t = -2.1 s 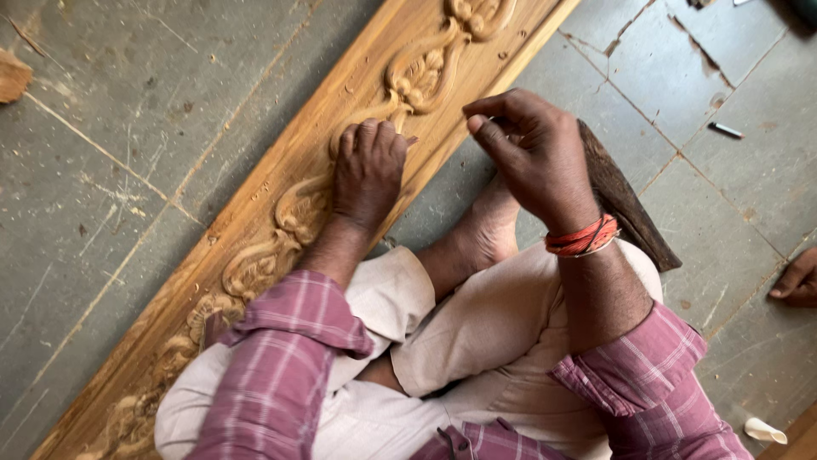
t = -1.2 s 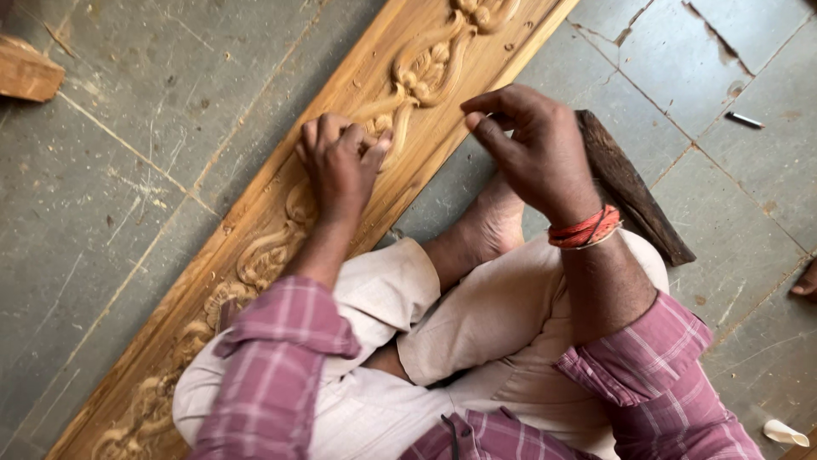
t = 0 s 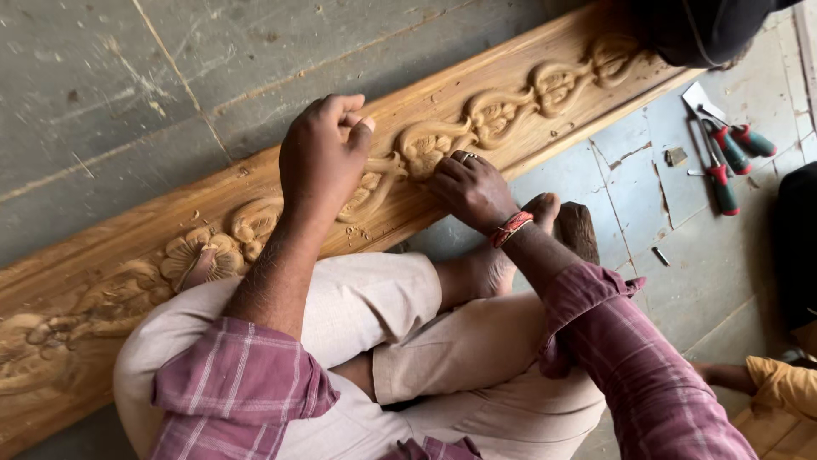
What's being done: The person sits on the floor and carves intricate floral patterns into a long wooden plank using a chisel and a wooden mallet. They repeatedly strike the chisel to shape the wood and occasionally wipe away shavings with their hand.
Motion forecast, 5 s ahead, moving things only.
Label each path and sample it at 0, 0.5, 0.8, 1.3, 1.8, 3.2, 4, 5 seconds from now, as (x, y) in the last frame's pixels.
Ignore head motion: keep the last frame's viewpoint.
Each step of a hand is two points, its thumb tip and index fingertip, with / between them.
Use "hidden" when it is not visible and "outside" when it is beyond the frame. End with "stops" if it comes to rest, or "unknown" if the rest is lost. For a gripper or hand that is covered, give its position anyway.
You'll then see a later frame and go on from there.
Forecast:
left hand: (368, 126)/(357, 102) (341, 168)/(329, 161) (368, 168)/(329, 167) (360, 159)/(344, 158) (359, 161)/(349, 161) (276, 78)/(267, 50) (293, 75)/(288, 72) (304, 73)/(308, 62)
right hand: (428, 183)/(427, 174) (434, 180)/(434, 166) (434, 174)/(436, 161) (436, 175)/(443, 161) (448, 166)/(445, 155) (336, 161)/(332, 122) (338, 173)/(336, 140) (386, 159)/(382, 154)

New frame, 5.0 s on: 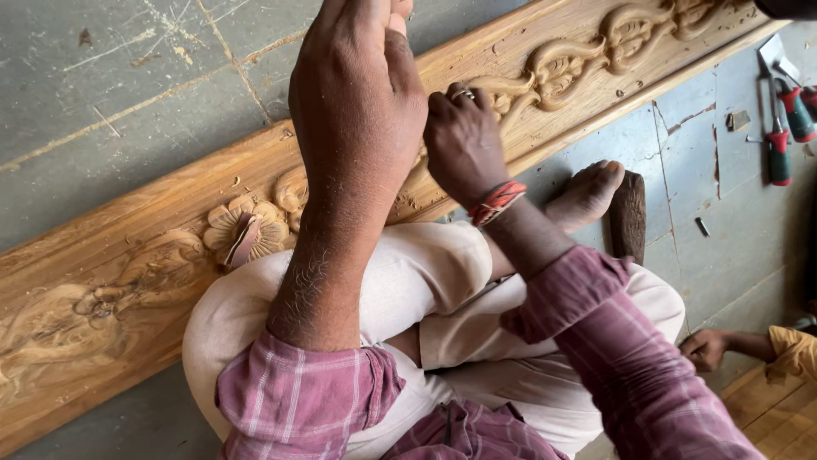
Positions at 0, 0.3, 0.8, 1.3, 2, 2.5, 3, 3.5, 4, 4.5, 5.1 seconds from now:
small brown sandpaper piece: hidden hidden (569, 219) (566, 207) hidden hidden (450, 174) (469, 133) (477, 139) (490, 133) (505, 126)
left hand: (386, 32)/(394, 18) (395, 35)/(414, 6) (440, 102)/(451, 74) (565, 226)/(551, 206) (476, 167)/(467, 169) (483, 168)/(477, 164) (443, 186)/(430, 179) (460, 145)/(448, 147) (473, 154)/(457, 158) (479, 159)/(462, 156) (510, 132)/(485, 142)
right hand: (433, 135)/(428, 130) (414, 141)/(405, 129) (574, 212)/(563, 201) (573, 227)/(567, 221) (779, 244)/(775, 231) (786, 237)/(775, 223) (776, 238)/(758, 221) (735, 234)/(715, 218) (722, 227)/(706, 214) (714, 228)/(696, 217) (703, 229)/(685, 217)

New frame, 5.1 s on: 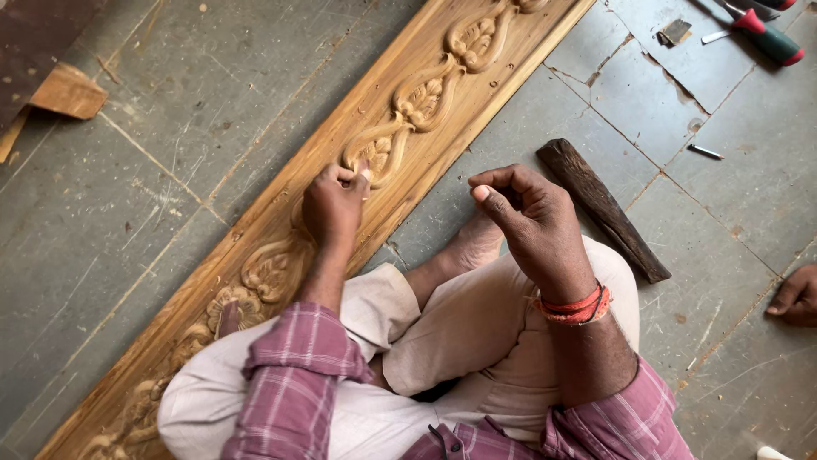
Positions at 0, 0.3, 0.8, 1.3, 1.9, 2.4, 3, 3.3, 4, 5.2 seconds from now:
small brown sandpaper piece: (363, 167) (373, 164) (371, 161) (392, 139) (384, 153) (411, 102) (389, 117) hidden hidden hidden
left hand: (367, 170)/(355, 186) (374, 170)/(358, 175) (378, 161)/(364, 165) (387, 159)/(369, 160) (390, 153)/(371, 160) (409, 115)/(390, 124) (395, 119)/(378, 123) (394, 120)/(380, 119) (407, 104)/(391, 107) (410, 95)/(414, 83)
right hand: (479, 192)/(474, 184) (474, 188)/(471, 182) (471, 185)/(466, 180) (478, 185)/(472, 178) (485, 175)/(480, 170) (484, 175)/(477, 169) (493, 166)/(486, 160) (492, 168)/(484, 165) (487, 168)/(481, 164) (485, 172)/(478, 166)

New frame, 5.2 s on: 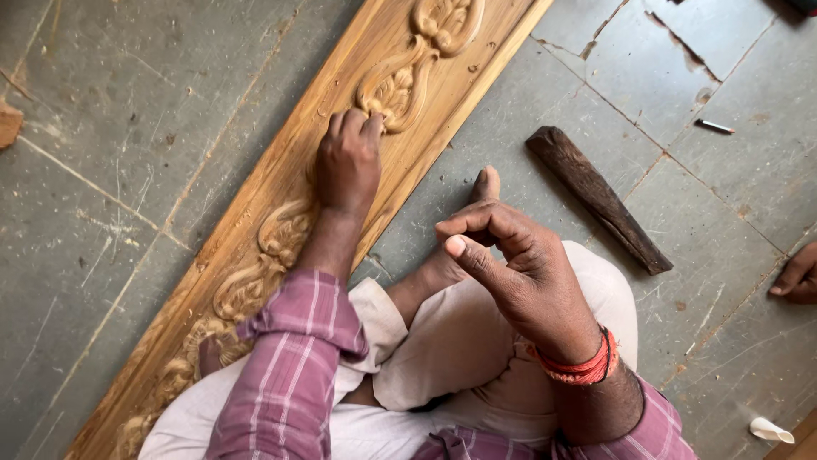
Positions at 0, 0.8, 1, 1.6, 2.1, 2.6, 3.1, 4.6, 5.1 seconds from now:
small brown sandpaper piece: hidden hidden hidden (338, 324) (345, 330) (366, 253) (369, 254) (378, 226) (356, 214)
left hand: (369, 130)/(371, 115) (361, 155)/(365, 143) (332, 205)/(337, 202) (331, 309)/(334, 295) (331, 351)/(350, 310) (105, 360)/(195, 233) (259, 308)/(283, 214) (349, 235)/(336, 208) (354, 202)/(343, 178)
right hand: (454, 253)/(446, 240) (451, 267)/(445, 252) (462, 261)/(457, 248) (369, 383)/(354, 342) (358, 339)/(356, 317) (378, 262)/(375, 255) (370, 261)/(377, 254) (384, 244)/(387, 231) (369, 263)/(363, 247)

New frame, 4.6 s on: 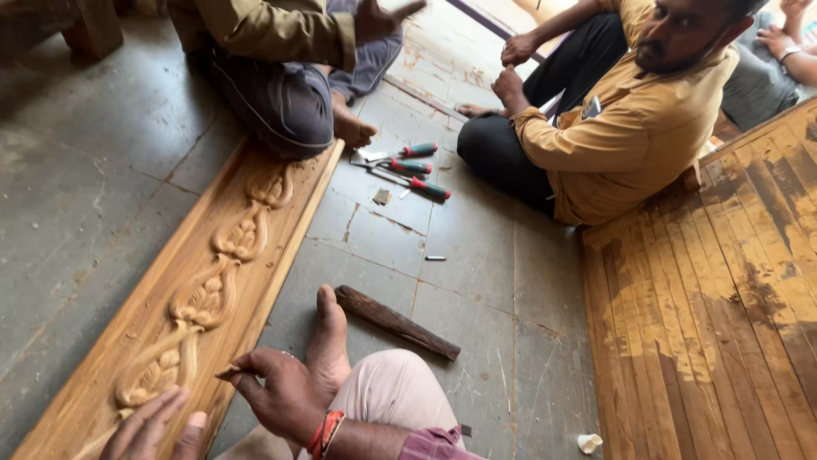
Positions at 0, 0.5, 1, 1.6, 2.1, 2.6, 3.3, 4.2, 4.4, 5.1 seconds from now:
small brown sandpaper piece: (227, 373) (203, 403) (204, 408) (195, 407) (204, 414) (247, 368) (217, 293) (203, 295) hidden hidden
left hand: (195, 420)/(181, 396) (198, 413)/(184, 395) (194, 413)/(187, 407) (184, 418)/(169, 406) (187, 421)/(181, 409) (201, 397)/(183, 385) (198, 425)/(192, 409) (203, 432)/(200, 415) (204, 430)/(202, 413) (195, 431)/(196, 412)
right hand: (234, 387)/(236, 379) (221, 412)/(214, 400) (219, 418)/(232, 405) (223, 439)/(227, 420) (222, 440)/(221, 430) (253, 378)/(237, 366) (234, 304)/(216, 302) (216, 301)/(196, 297) (222, 300)/(199, 300) (191, 315)/(175, 316)

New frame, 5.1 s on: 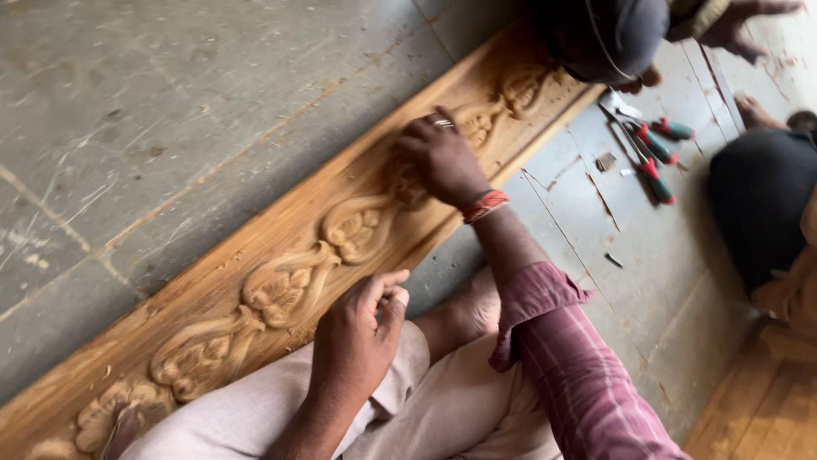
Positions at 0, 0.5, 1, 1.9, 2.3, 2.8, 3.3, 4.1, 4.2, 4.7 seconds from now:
left hand: (404, 291)/(402, 271) (408, 294)/(405, 275) (408, 297)/(406, 278) (412, 302)/(408, 283) (413, 304)/(407, 285) (413, 303)/(408, 283) (416, 309)/(411, 289) (415, 317)/(409, 296) stops
right hand: (397, 160)/(384, 151) (398, 167)/(387, 157) (403, 172)/(401, 168) (394, 159)/(411, 163) (468, 122)/(474, 129) (427, 143)/(447, 147) (427, 145)/(440, 145) (406, 154)/(405, 158) (414, 153)/(409, 157) (414, 154)/(405, 152)

